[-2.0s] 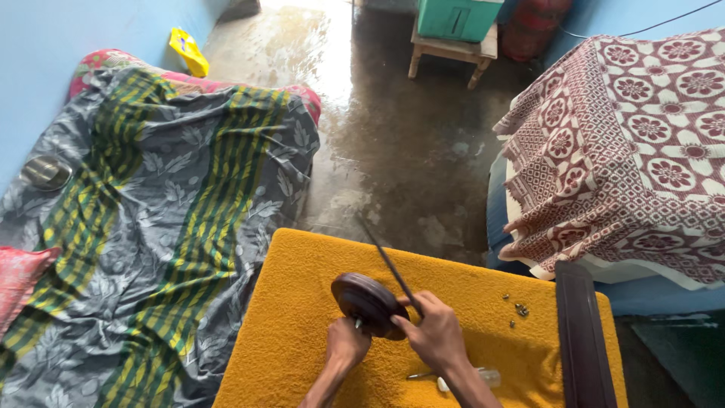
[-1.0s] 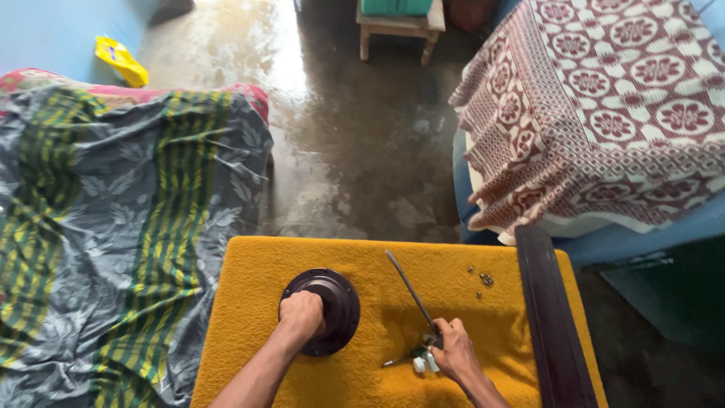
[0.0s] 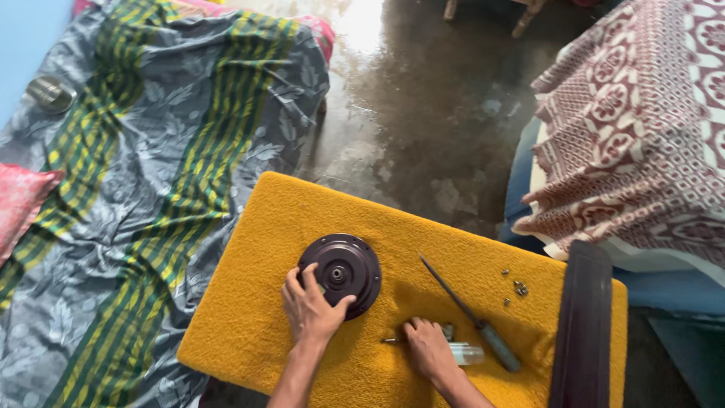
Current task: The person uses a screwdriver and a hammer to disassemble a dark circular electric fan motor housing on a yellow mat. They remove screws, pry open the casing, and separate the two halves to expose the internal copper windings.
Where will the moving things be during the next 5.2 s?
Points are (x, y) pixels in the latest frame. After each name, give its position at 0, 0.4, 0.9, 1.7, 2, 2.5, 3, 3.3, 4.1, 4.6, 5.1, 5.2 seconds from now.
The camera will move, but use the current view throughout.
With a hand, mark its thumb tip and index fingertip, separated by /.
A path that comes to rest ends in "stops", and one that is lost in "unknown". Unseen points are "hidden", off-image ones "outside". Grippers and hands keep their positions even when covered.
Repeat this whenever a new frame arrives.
small green-handled screwdriver: (401, 339) (411, 333) (430, 304) (410, 284) (411, 281) (402, 278) stops
left hand: (352, 301)/(309, 265) (372, 289)/(333, 232) (367, 288)/(337, 235) (366, 285)/(334, 232) (367, 285)/(335, 232) (364, 286)/(336, 232) (364, 288)/(337, 234) stops
right hand: (412, 344)/(406, 333) (408, 334)/(406, 330) (429, 311)/(429, 306) (395, 285)/(394, 278) (396, 283)/(395, 275) (386, 279)/(399, 286) (393, 281)/(400, 282) (403, 283)/(403, 285) (399, 281)/(403, 286) (397, 281)/(402, 286) (366, 284)/(371, 275) (367, 277)/(386, 274)

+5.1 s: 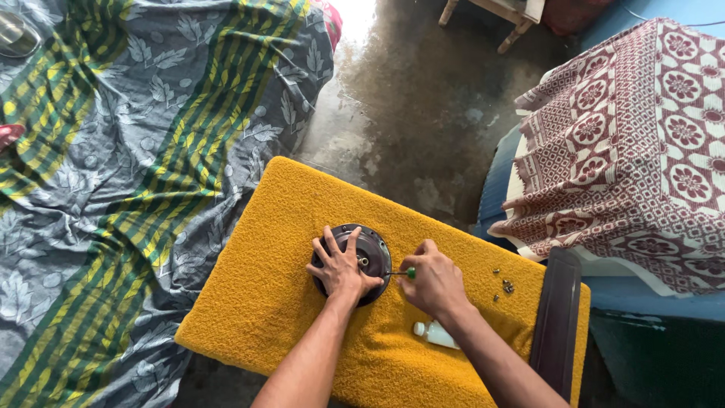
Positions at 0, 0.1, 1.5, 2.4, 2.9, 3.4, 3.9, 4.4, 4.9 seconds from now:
small green-handled screwdriver: (409, 272) (409, 273) (415, 289) (412, 292) (402, 289) (400, 289) (397, 292) (399, 290) (402, 289)
left hand: (378, 284)/(356, 227) (378, 285)/(356, 227) (362, 288)/(318, 249) (374, 287)/(337, 230) stops
right hand: (399, 278)/(402, 269) (398, 271)/(415, 269) (412, 295)/(419, 287) (412, 293)/(430, 307) (403, 284)/(421, 297) (402, 297)/(415, 301) (400, 297)/(417, 308) (400, 302)/(420, 292) (401, 290)/(412, 294)

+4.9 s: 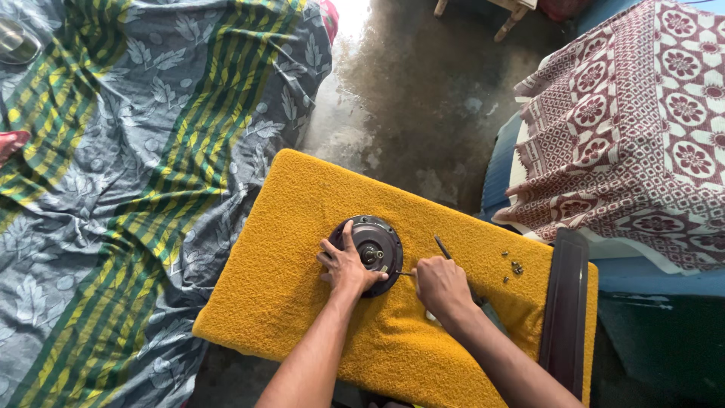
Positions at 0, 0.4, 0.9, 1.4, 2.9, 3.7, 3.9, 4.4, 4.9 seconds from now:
small green-handled screwdriver: (412, 273) (415, 274) (428, 271) (441, 283) (429, 272) (419, 266) (417, 266) (404, 266) (419, 272)
left hand: (386, 278)/(348, 221) (386, 276)/(348, 220) (386, 273)/(339, 225) (364, 281)/(318, 270) (381, 281)/(341, 222) stops
right hand: (411, 274)/(422, 278) (413, 273)/(419, 267) (426, 278)/(434, 271) (432, 286)/(440, 281) (425, 277)/(431, 277) (413, 272)/(426, 277) (415, 273)/(427, 277) (402, 266)/(419, 279) (409, 275)/(434, 270)

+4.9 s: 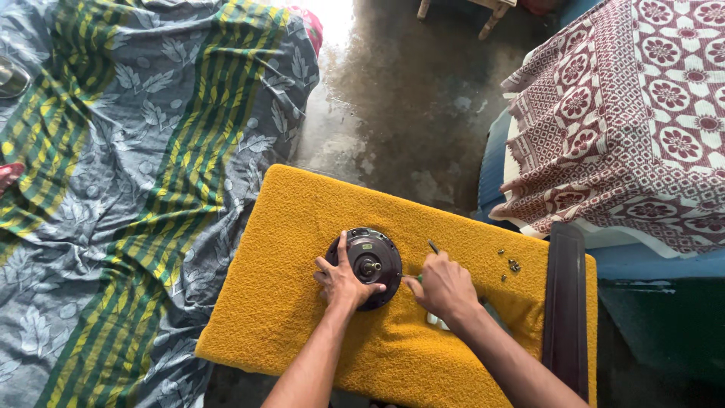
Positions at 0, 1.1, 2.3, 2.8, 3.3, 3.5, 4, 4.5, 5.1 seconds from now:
small green-handled screwdriver: (418, 278) (432, 317) (432, 297) stops
left hand: (381, 291)/(341, 232) (375, 290)/(334, 231) (377, 288)/(335, 229) (376, 288)/(335, 228) (368, 282)/(337, 230) (347, 241)/(344, 223) (351, 231)/(347, 229) (346, 229)/(350, 224) (335, 227)/(356, 216)
right hand: (409, 281)/(433, 273) (446, 321)/(437, 314) (402, 276)/(399, 269) (396, 277)/(400, 272) (400, 278)/(398, 270) (394, 280)/(400, 275) (391, 275)/(398, 275) stops

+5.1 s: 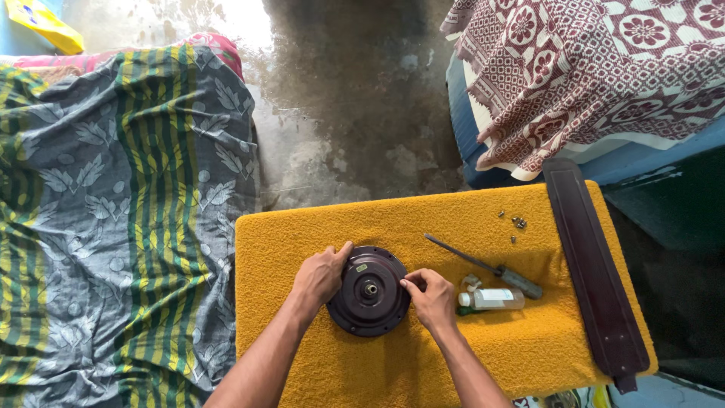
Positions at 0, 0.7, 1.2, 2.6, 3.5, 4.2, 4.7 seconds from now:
left hand: (331, 262)/(347, 240) (339, 255)/(350, 246) (341, 266)/(346, 250) (334, 264)/(319, 254) (375, 304)/(320, 270) (385, 303)/(322, 269) (382, 302)/(318, 272)

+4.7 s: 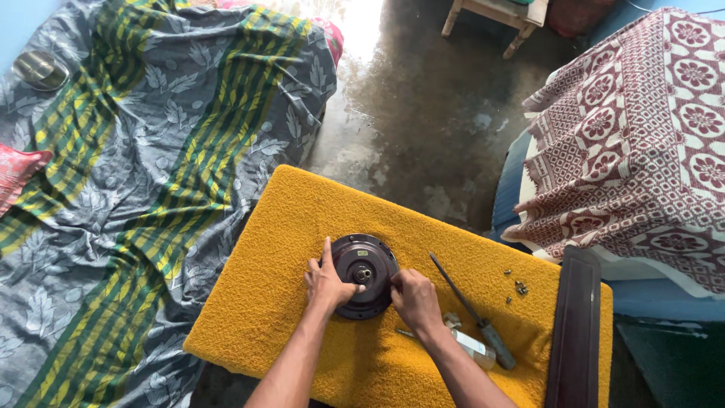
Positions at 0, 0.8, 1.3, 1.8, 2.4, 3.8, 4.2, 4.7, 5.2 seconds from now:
small metal screw: (393, 284) (508, 282) (501, 288) stops
small metal screw: hidden hidden hidden hidden (402, 261) (395, 261) (395, 260) (395, 261) (440, 260)
left hand: (363, 291)/(324, 237) (345, 289)/(371, 230) (377, 310)/(343, 247) (370, 310)/(348, 244) (368, 310)/(353, 241) (366, 309)/(355, 238) (367, 308)/(356, 238) (365, 308)/(357, 237) (358, 309)/(356, 238)
right hand: (395, 285)/(394, 281) (508, 285)/(509, 274) (390, 256)/(400, 255) (394, 258)/(387, 249) (404, 262)/(410, 259) (396, 264)/(404, 261) (398, 264)/(407, 264) (397, 262)/(404, 260) (441, 264)/(442, 257)

